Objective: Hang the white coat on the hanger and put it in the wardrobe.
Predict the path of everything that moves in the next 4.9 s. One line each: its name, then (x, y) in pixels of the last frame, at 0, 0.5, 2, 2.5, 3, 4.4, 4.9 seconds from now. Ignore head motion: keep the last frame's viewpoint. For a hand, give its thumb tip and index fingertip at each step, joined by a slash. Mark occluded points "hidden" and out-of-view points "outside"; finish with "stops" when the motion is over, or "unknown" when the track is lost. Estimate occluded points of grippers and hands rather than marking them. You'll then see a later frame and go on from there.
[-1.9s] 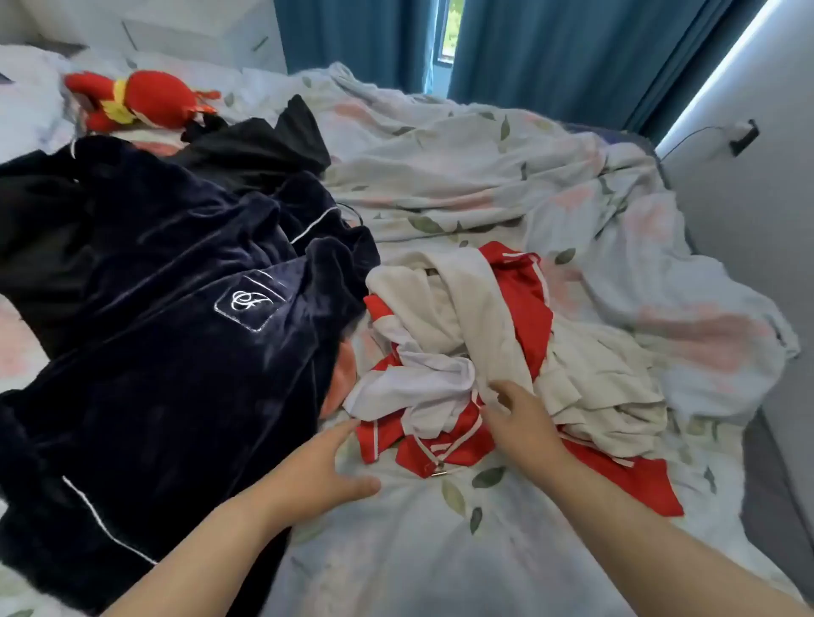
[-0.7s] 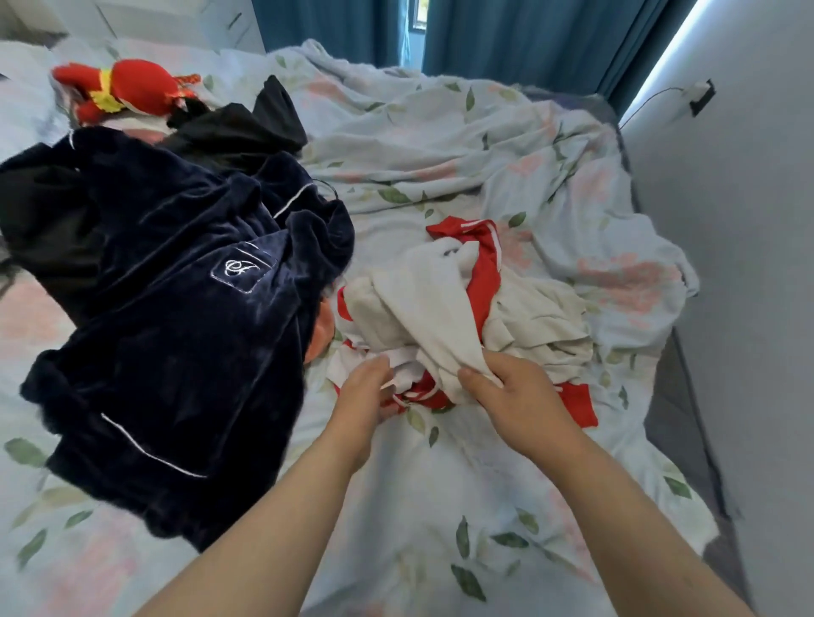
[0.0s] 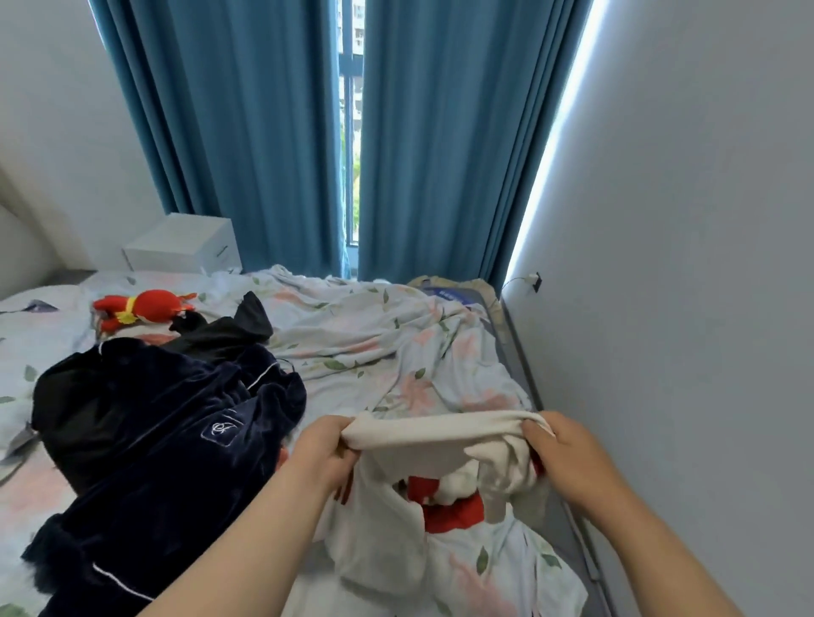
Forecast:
white zip hoodie with red stripes: (413, 477) (355, 440) (286, 367) (325, 379) (314, 371) (334, 320) (305, 371)
left hand: (360, 432)/(364, 421) (386, 289)/(395, 279) (290, 174)/(282, 176) (283, 322)/(279, 304) (188, 227)/(228, 250) (119, 106)/(140, 186) (227, 337)/(275, 298)
right hand: (522, 422)/(507, 431) (401, 373)/(391, 334) (322, 252)/(335, 220) (338, 186)/(311, 201) (414, 197)/(395, 211) (368, 246)/(390, 229) (334, 153)/(317, 164)

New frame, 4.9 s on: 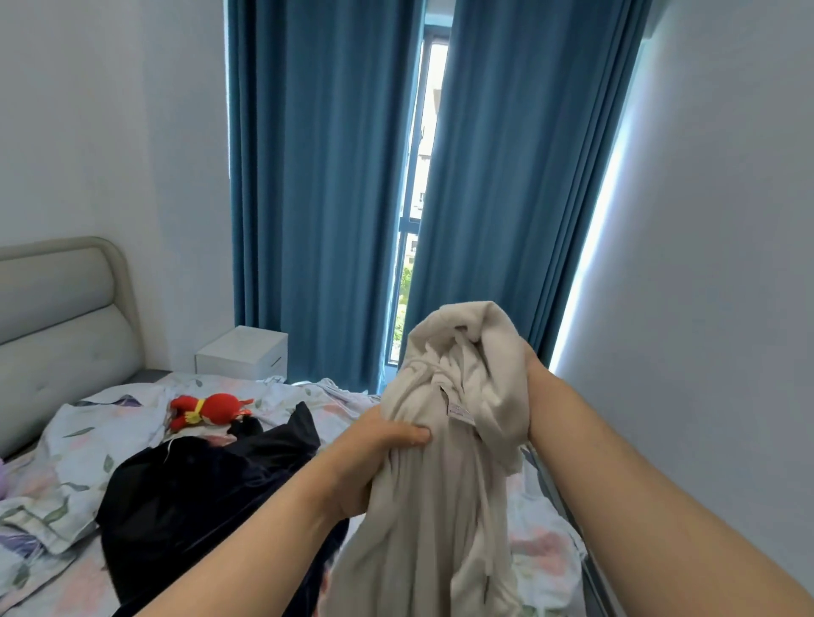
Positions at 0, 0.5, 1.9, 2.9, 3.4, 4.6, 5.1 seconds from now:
white zip hoodie with red stripes: (439, 477) (365, 502) (239, 498) outside outside hidden hidden
left hand: (431, 443)/(450, 420) (369, 376)/(393, 377) (189, 310)/(211, 304) (330, 377)/(315, 335) unknown
right hand: (468, 328)/(458, 334) (495, 428)/(491, 447) (362, 493)/(343, 500) (520, 604)/(442, 424) outside unknown

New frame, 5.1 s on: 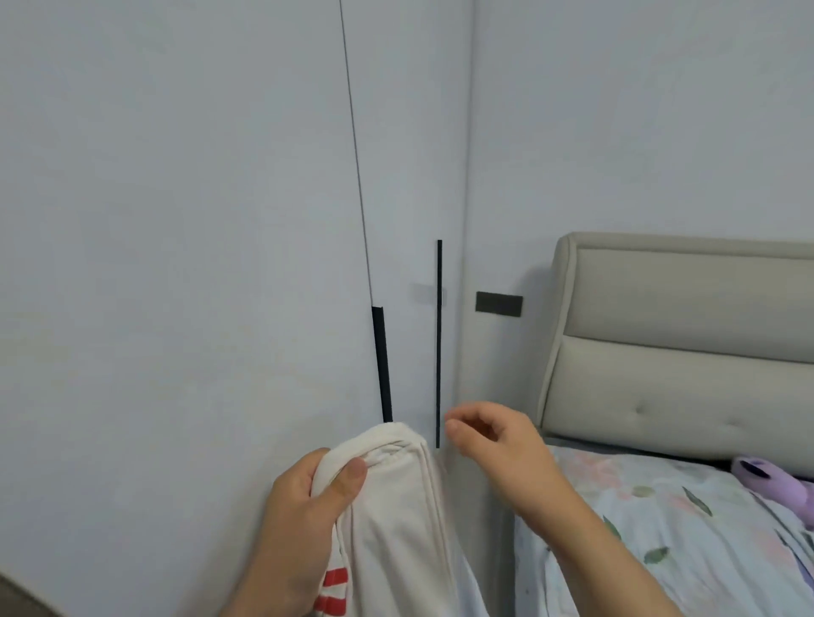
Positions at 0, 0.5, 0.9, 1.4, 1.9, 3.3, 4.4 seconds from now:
white zip hoodie with red stripes: (397, 528) (390, 435) (420, 426) (478, 403) (498, 390) (425, 399) (428, 363)
blue plastic hanger: hidden hidden hidden (361, 298) (361, 298) (361, 298) (354, 283)
white wardrobe door with black handle: (401, 254) (402, 254) (412, 262) (489, 286) (503, 279) (495, 283) (495, 283)
left hand: (366, 456)/(365, 468) (371, 410)/(371, 415) (403, 385)/(391, 397) (442, 354)/(453, 347) (460, 336)/(463, 342) (420, 352)/(417, 367) (420, 345)/(413, 340)
right hand: (446, 424)/(440, 424) (378, 327)/(381, 321) (400, 333)/(414, 338) (528, 321)/(545, 315) (570, 302)/(579, 297) (440, 332)/(438, 323) (370, 286)/(376, 300)

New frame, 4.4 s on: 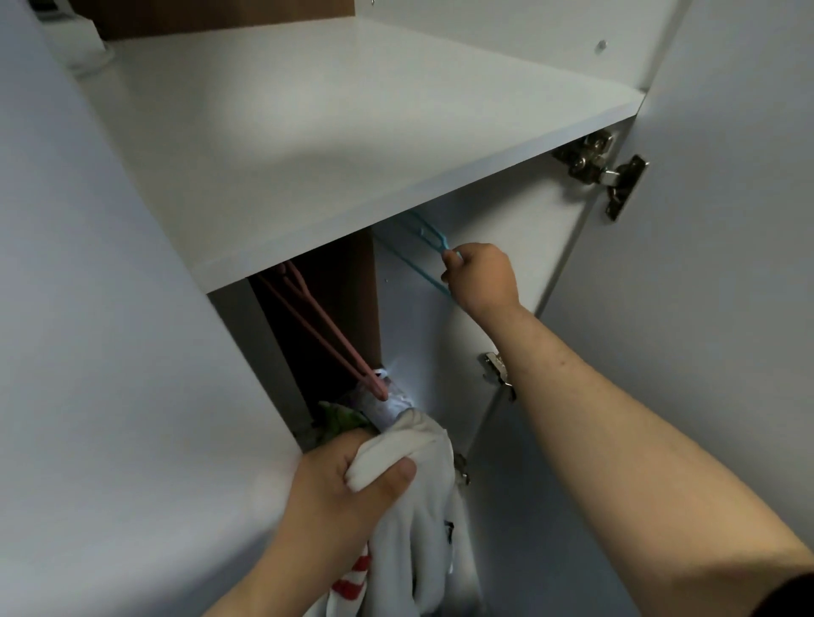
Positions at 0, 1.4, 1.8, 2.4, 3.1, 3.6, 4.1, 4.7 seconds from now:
white zip hoodie with red stripes: (401, 522) outside hidden hidden hidden outside outside outside
blue plastic hanger: (413, 242) outside hidden hidden hidden hidden outside outside
left hand: (418, 460)/(406, 446) outside outside unknown
right hand: (448, 253)/(449, 279) outside unknown

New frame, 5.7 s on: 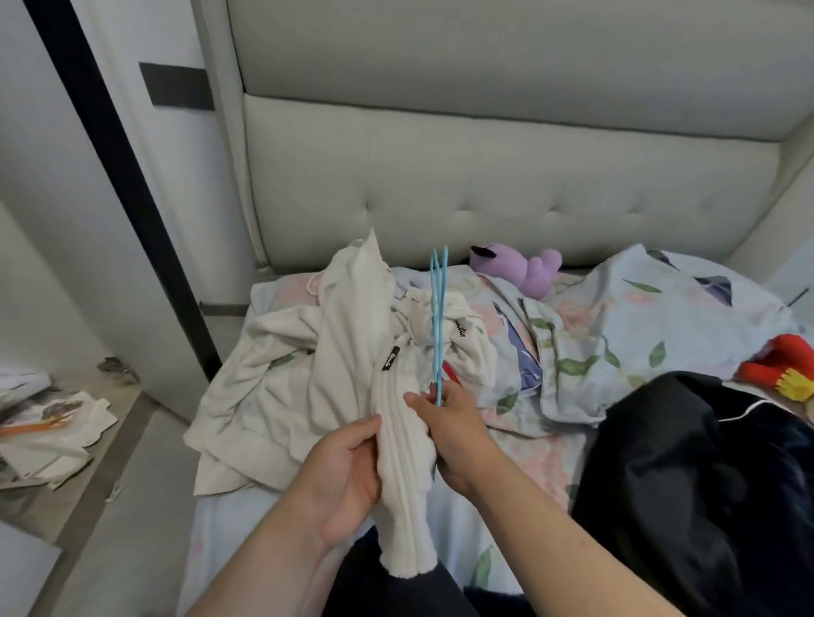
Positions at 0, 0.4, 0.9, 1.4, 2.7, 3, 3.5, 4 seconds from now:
white zip hoodie with red stripes: (356, 401) (401, 438) (384, 457) (395, 416) (371, 420) (367, 411) (364, 418) (372, 419)
blue plastic hanger: (439, 331) (546, 272) (478, 377) (515, 336) (516, 374) (447, 359) (399, 346) (392, 331)
left hand: (387, 419)/(418, 412) (464, 431)/(454, 430) (430, 512)/(406, 516) (420, 366)/(413, 333) (304, 366)/(303, 370) (247, 279)/(249, 304) (405, 399)/(388, 343) (391, 365)/(386, 367)
right hand: (403, 397)/(423, 405) (500, 369)/(538, 374) (494, 446)/(498, 467) (547, 372)/(538, 390) (577, 371)/(579, 397) (502, 358)/(500, 377) (430, 347)/(423, 362) (429, 344)/(426, 364)

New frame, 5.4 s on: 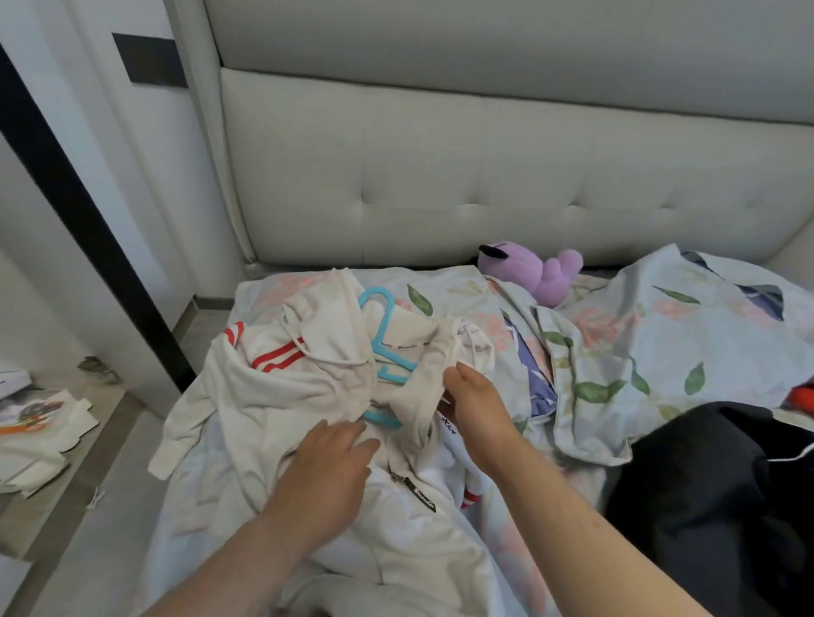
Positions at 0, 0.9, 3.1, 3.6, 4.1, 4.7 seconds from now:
white zip hoodie with red stripes: (356, 458) (339, 498) outside outside (320, 598) (321, 575)
left hand: (363, 478)/(379, 442) (293, 606)/(241, 582) outside outside outside outside/(342, 609)
right hand: (444, 372)/(428, 375) outside outside outside (364, 550)/(350, 527) (357, 540)/(367, 530)

